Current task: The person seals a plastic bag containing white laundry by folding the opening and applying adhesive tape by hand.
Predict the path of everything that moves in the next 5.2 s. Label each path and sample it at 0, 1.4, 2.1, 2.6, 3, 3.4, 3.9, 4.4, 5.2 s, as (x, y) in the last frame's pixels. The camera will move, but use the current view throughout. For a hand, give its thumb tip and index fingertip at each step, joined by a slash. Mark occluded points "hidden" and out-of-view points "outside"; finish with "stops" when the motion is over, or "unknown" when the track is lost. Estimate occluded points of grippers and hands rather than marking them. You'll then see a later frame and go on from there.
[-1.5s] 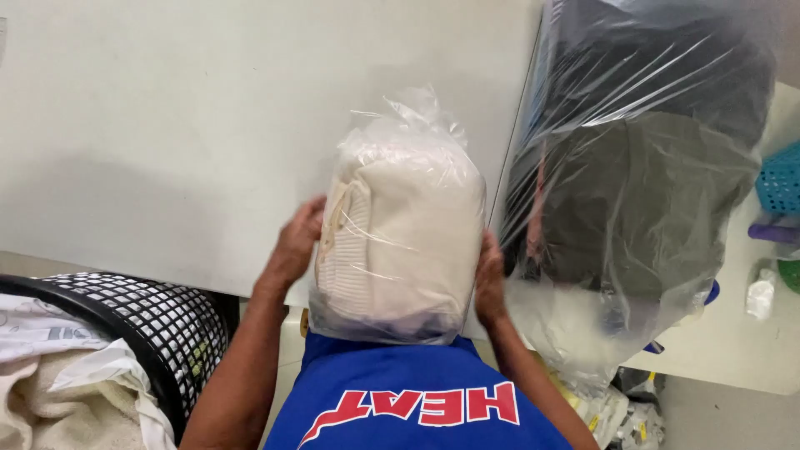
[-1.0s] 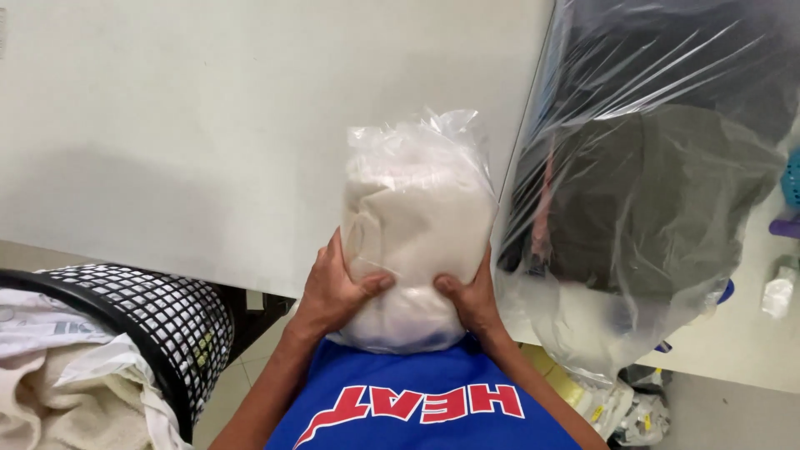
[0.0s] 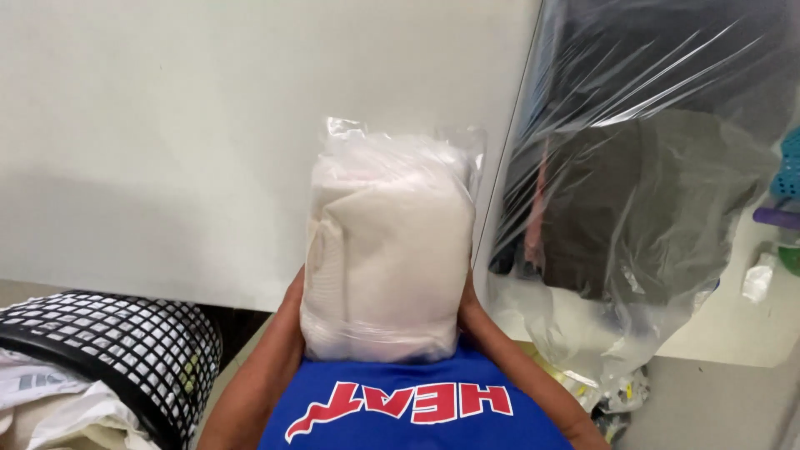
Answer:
clear plastic bag of white laundry: (388, 247) (431, 256) (419, 256) (419, 250) (412, 241) (417, 247) (421, 247) stops
left hand: (336, 211)/(339, 197) (391, 237)/(369, 202) (346, 243)/(345, 263) (362, 139)/(355, 160) (334, 171)/(346, 178) (348, 219)/(360, 203) (368, 230)/(380, 221) (362, 231)/(379, 228) (364, 223)/(373, 229)
right hand: (490, 224)/(464, 201) (458, 221)/(523, 157) (515, 202)/(501, 203) (500, 121)/(486, 145) (497, 168)/(480, 167) (444, 259)/(504, 193) (440, 272)/(492, 217) (451, 310)/(478, 272) (407, 308)/(428, 265)

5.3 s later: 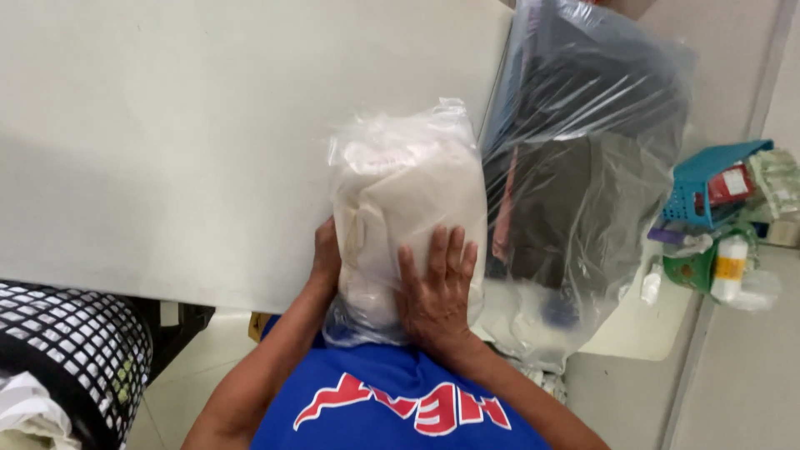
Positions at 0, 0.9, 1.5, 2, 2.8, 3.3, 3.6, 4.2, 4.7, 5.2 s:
clear plastic bag of white laundry: (408, 228) (420, 230) (410, 234) (404, 222) (406, 234) (393, 242) (385, 244) (384, 219) (404, 218) (382, 201)
left hand: (342, 199)/(352, 215) (353, 126)/(337, 121) (327, 185)/(338, 180) (347, 174)/(341, 180) (391, 306)/(343, 252) (375, 351)/(344, 298) (352, 321)/(342, 326) (305, 217)/(301, 202) (349, 214)/(333, 206) (321, 160)/(322, 132)
right hand: (393, 285)/(401, 245) (382, 323)/(391, 263) (468, 121)/(470, 121) (460, 106)/(451, 121) (456, 287)/(454, 252) (426, 357)/(475, 290) (455, 304)/(452, 280) (463, 292)/(485, 240) (499, 230)/(464, 196) (481, 196)/(459, 172)

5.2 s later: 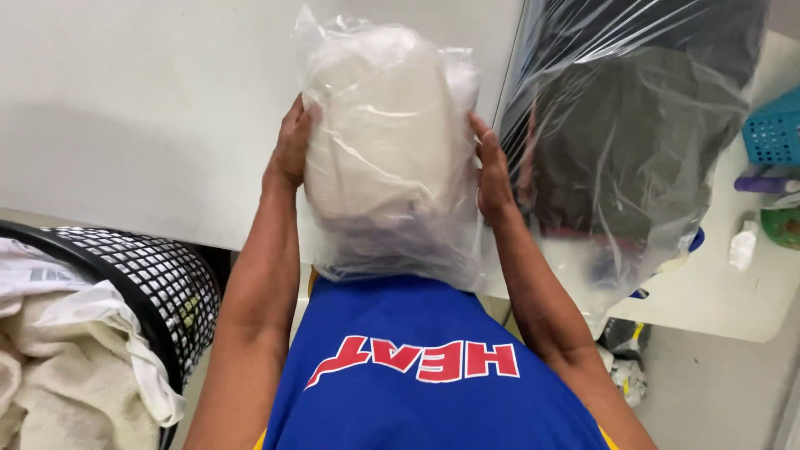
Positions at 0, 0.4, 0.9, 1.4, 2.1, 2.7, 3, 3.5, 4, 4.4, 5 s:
clear plastic bag of white laundry: (390, 148) (394, 171) (405, 172) (401, 161) (396, 165) (393, 167) (405, 170) (405, 170) (406, 173) (396, 187) (406, 197)
left hand: (323, 106)/(328, 83) (337, 119)/(331, 108) (368, 183)/(338, 146) (336, 122)/(332, 159) (328, 100)/(332, 121) (294, 106)/(310, 112) (320, 107)/(312, 123) (372, 259)/(328, 214) (374, 252)/(347, 233) (387, 270)/(386, 263) (393, 310)/(380, 308)
right hand: (492, 133)/(473, 116) (463, 159)/(449, 143) (447, 162)/(455, 155) (432, 126)/(488, 62) (396, 169)/(442, 81) (416, 190)/(474, 131) (399, 195)/(467, 121) (448, 247)/(455, 236) (417, 252)/(436, 255) (411, 283)/(409, 275) (421, 267)/(422, 275)

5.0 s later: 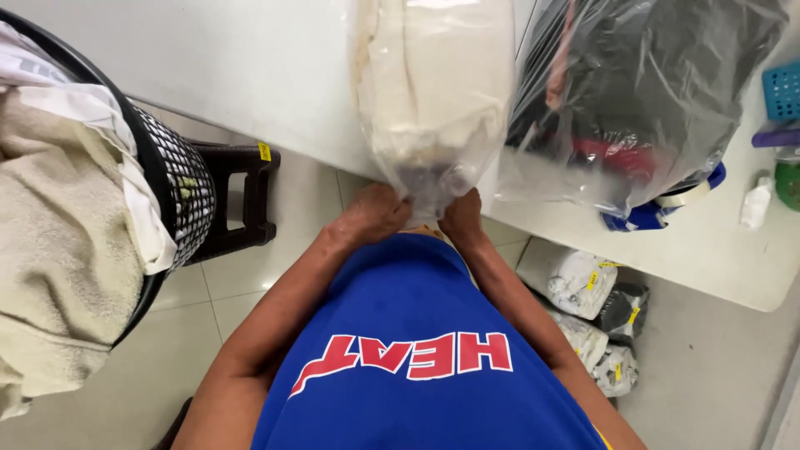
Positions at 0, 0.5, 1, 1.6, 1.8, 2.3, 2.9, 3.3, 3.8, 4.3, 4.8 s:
clear plastic bag of white laundry: (435, 87) (469, 140) (485, 71) (467, 44) (491, 20) (446, 39) (431, 76) (432, 60) (422, 59) (429, 57) (432, 46)
left hand: (411, 204)/(394, 209) (429, 33)/(415, 89) outside (353, 97)/(317, 83) outside outside (464, 35)/(416, 64) (462, 24)/(418, 71) (335, 12)/(322, 50) (462, 76)/(448, 73) (474, 70)/(438, 86)
right hand: (440, 177)/(439, 190) (629, 57)/(629, 100) (703, 22)/(710, 79) (711, 43)/(697, 99) (731, 46)/outside (508, 64)/(532, 107) (544, 164)/(527, 127) (481, 103)/(498, 85) (497, 83)/(501, 115) (493, 90)/(512, 133) (507, 102)/(542, 41)

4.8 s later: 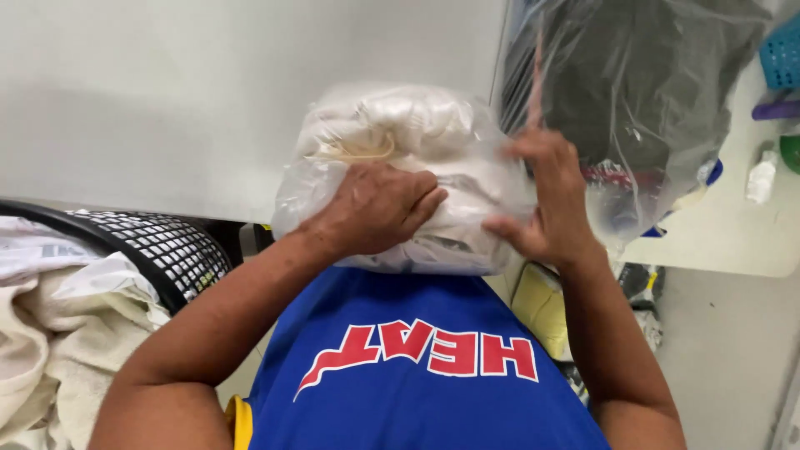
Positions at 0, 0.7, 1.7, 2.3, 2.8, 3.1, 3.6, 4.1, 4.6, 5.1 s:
clear plastic bag of white laundry: (400, 177) (387, 204) (395, 189) (400, 181) (391, 176) (379, 176) (386, 177) (383, 176) (370, 182) (362, 182)
left hand: (444, 194)/(413, 202) (384, 165)/(392, 103) (412, 183)/(416, 125) (388, 199)/(379, 213) (375, 180)/(356, 189) (436, 228)/(423, 209) (426, 205)/(407, 217) (345, 227)/(328, 228) (419, 220)/(405, 203) (387, 217)/(374, 211)
right hand: (478, 234)/(505, 154) (406, 187)/(382, 124) (447, 214)/(416, 137) (447, 173)/(419, 123) (442, 204)/(474, 225) (442, 209)/(481, 231) (504, 193)/(529, 162) (433, 207)/(444, 220) (415, 201)/(421, 218) (450, 206)/(465, 243)

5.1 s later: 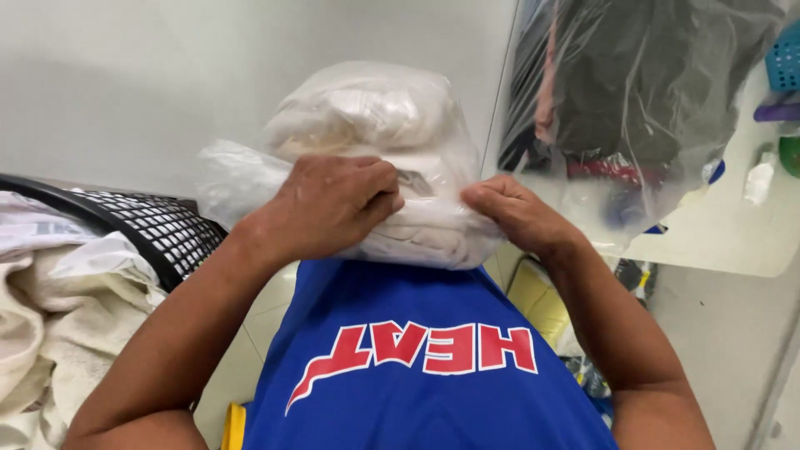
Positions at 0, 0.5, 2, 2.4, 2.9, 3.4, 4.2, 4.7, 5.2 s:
clear plastic bag of white laundry: (372, 165) (367, 165) (421, 157) (418, 154) (421, 149) (440, 134) (448, 142) (451, 135) (428, 130)
left hand: (398, 201)/(384, 195) (456, 208)/(432, 214) (472, 184)/(462, 179) (478, 175)/(457, 175) (486, 166)/(465, 161) (464, 135)/(448, 134) (462, 130)/(451, 132) (460, 127)/(457, 126) (440, 130)/(445, 128)
right hand: (460, 193)/(474, 230) (463, 225)/(470, 195) (473, 168)/(451, 165) (489, 174)/(498, 188) (509, 142)/(522, 177) (687, 246)/(685, 247) (668, 211)/(668, 217) (677, 221)/(674, 227) (584, 246)/(603, 239)

